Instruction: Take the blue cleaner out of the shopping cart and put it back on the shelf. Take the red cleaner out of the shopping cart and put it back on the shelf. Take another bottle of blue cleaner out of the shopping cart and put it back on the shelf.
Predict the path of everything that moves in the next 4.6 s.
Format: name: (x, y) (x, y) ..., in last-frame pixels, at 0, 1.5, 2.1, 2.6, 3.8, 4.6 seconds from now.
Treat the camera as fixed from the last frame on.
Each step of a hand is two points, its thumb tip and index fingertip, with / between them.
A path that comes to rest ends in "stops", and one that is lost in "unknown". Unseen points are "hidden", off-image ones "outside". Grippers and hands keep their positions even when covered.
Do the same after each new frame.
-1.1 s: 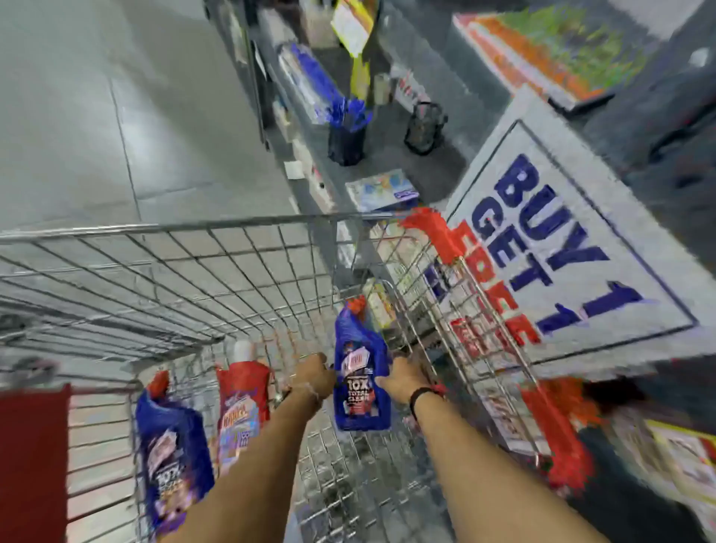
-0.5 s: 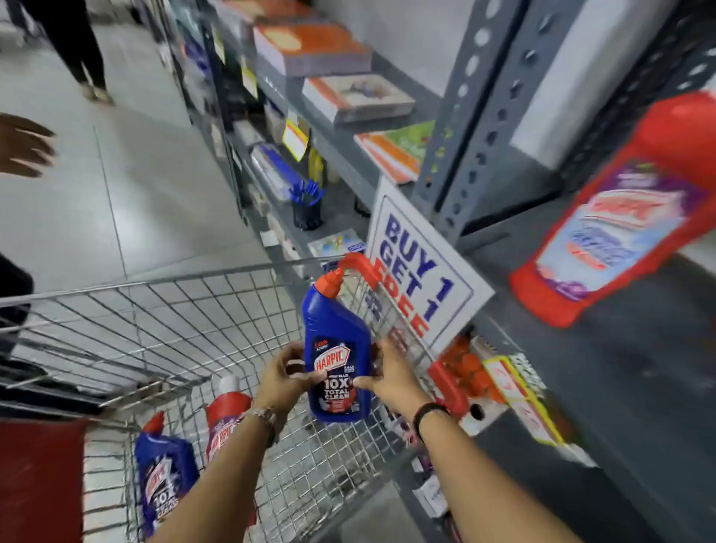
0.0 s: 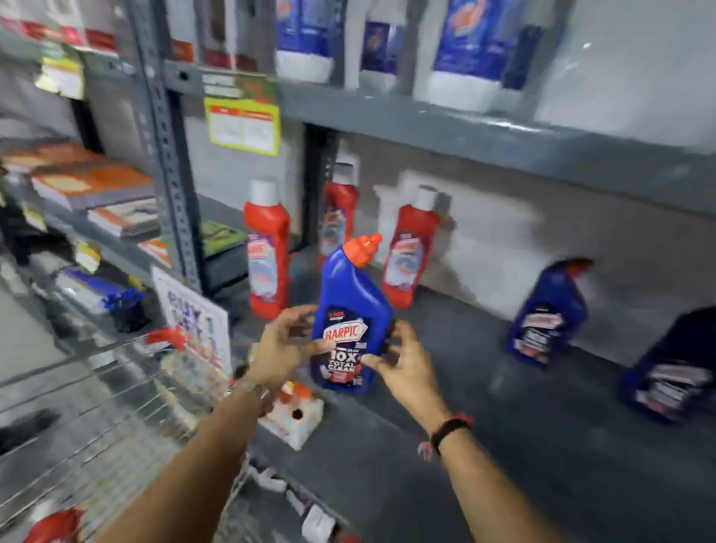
blue Harpic cleaner bottle: (350, 319) hidden hidden (516, 361) stops
red Harpic cleaner bottle: (50, 528) outside (55, 441) (296, 279) hidden hidden
left hand: (346, 351)/(338, 316) outside (61, 450)/(54, 434) (300, 299)/(294, 262) outside outside
right hand: (376, 364)/(389, 335) outside/(98, 537) (80, 465)/(86, 440) (317, 316)/(329, 292) (28, 541)/(50, 515) outside

